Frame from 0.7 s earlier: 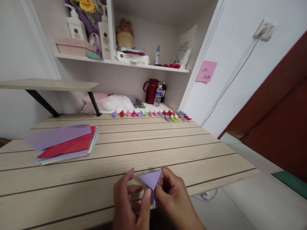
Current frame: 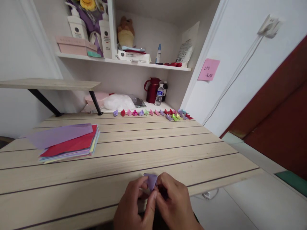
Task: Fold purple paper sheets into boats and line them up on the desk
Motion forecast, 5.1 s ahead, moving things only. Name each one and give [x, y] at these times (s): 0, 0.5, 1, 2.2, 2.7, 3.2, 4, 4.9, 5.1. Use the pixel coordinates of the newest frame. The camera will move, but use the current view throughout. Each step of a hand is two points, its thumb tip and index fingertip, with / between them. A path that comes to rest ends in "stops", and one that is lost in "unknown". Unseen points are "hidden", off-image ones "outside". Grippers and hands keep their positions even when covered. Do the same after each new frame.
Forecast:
folded purple paper: [151, 181] [150, 189] [151, 195] [150, 181] [148, 179] [146, 181] [149, 182] [148, 179] [147, 180]
left hand: [150, 189]/[147, 180] [141, 193]/[146, 184] [134, 199]/[144, 187] [138, 203]/[154, 190] [134, 208]/[153, 189] [139, 205]/[154, 192] [135, 207]/[153, 190] [136, 211]/[154, 188] [129, 209]/[150, 191]
right hand: [157, 186]/[158, 194] [158, 187]/[157, 192] [159, 189]/[154, 191] [159, 187]/[149, 177] [163, 196]/[151, 182] [152, 215]/[144, 179] [152, 199]/[150, 170] [149, 220]/[148, 178] [146, 215]/[147, 178]

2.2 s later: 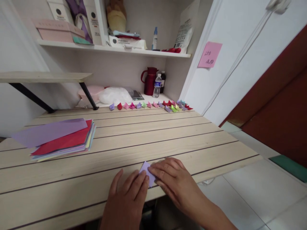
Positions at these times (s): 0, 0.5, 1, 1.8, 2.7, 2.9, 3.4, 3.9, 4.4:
folded purple paper: [148, 174] [146, 172] [144, 173] [148, 174] [146, 172] [145, 172] [147, 174] [148, 175] [148, 181]
left hand: [137, 196]/[152, 182] [133, 200]/[151, 181] [138, 197]/[153, 183] [133, 199]/[152, 182] [135, 203]/[153, 180] [128, 202]/[148, 183] [145, 189]/[148, 168] [148, 190]/[148, 167] [141, 201]/[146, 187]
right hand: [157, 179]/[147, 170] [162, 187]/[150, 175] [151, 207]/[142, 172] [151, 191]/[149, 163] [148, 212]/[146, 171] [146, 206]/[145, 171] [144, 209]/[145, 171] [149, 200]/[146, 171] [156, 203]/[148, 182]

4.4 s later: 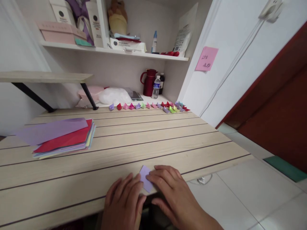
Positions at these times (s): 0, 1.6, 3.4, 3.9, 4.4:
folded purple paper: [146, 178] [148, 183] [149, 186] [149, 189] [148, 184]
left hand: [139, 196]/[144, 184] [143, 186]/[147, 186] [144, 180]/[140, 183] [130, 197]/[146, 177] [128, 204]/[145, 180]
right hand: [153, 198]/[146, 179] [155, 185]/[152, 185] [152, 176]/[144, 169] [150, 177]/[142, 169] [157, 199]/[150, 179]

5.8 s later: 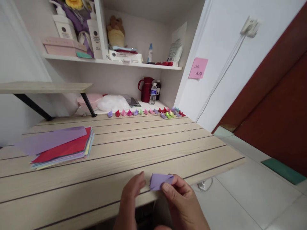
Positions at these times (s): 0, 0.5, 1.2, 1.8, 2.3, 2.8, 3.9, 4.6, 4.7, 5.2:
folded purple paper: [160, 181] [160, 183] [152, 193] [154, 191] [154, 191] [154, 188] [151, 185] [151, 185] [151, 185] [149, 188]
right hand: [164, 187]/[166, 191] [167, 190]/[158, 183] [164, 204]/[154, 185] [165, 203]/[154, 185] [165, 196]/[155, 188] [162, 190]/[156, 189] [156, 180]/[159, 183] [156, 180]/[159, 182] [157, 179]/[156, 178] [157, 180]/[150, 184]

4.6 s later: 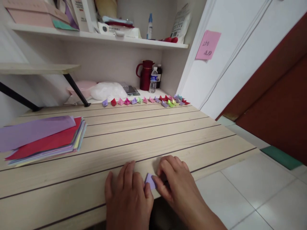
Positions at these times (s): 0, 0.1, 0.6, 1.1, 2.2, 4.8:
folded purple paper: [150, 181] [150, 181] [148, 186] [149, 186] [154, 180] [156, 196]
left hand: [140, 182]/[142, 182] [140, 182]/[142, 181] [126, 189]/[125, 175] [129, 216]/[143, 186] [142, 215]/[149, 186] unknown
right hand: [156, 175]/[159, 178] [157, 174]/[156, 173] [157, 177]/[149, 181] [157, 177]/[149, 181] [182, 190]/[169, 173] [166, 205]/[157, 203]

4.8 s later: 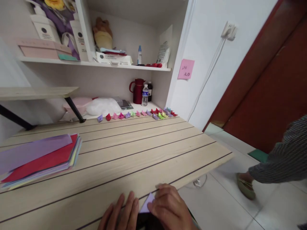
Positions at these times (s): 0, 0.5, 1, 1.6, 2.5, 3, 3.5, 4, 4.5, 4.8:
folded purple paper: [148, 204] [155, 147] [132, 123] [129, 130] [126, 132] [125, 131] [125, 132] [125, 133] [126, 133] [128, 134]
right hand: [156, 211]/[148, 210] [155, 150]/[157, 149] [131, 123]/[135, 128] [129, 128]/[132, 134] [125, 138]/[132, 142] [126, 133]/[127, 143] [124, 135]/[129, 146] [125, 137]/[129, 146] [131, 130]/[128, 125] [129, 132]/[125, 129]

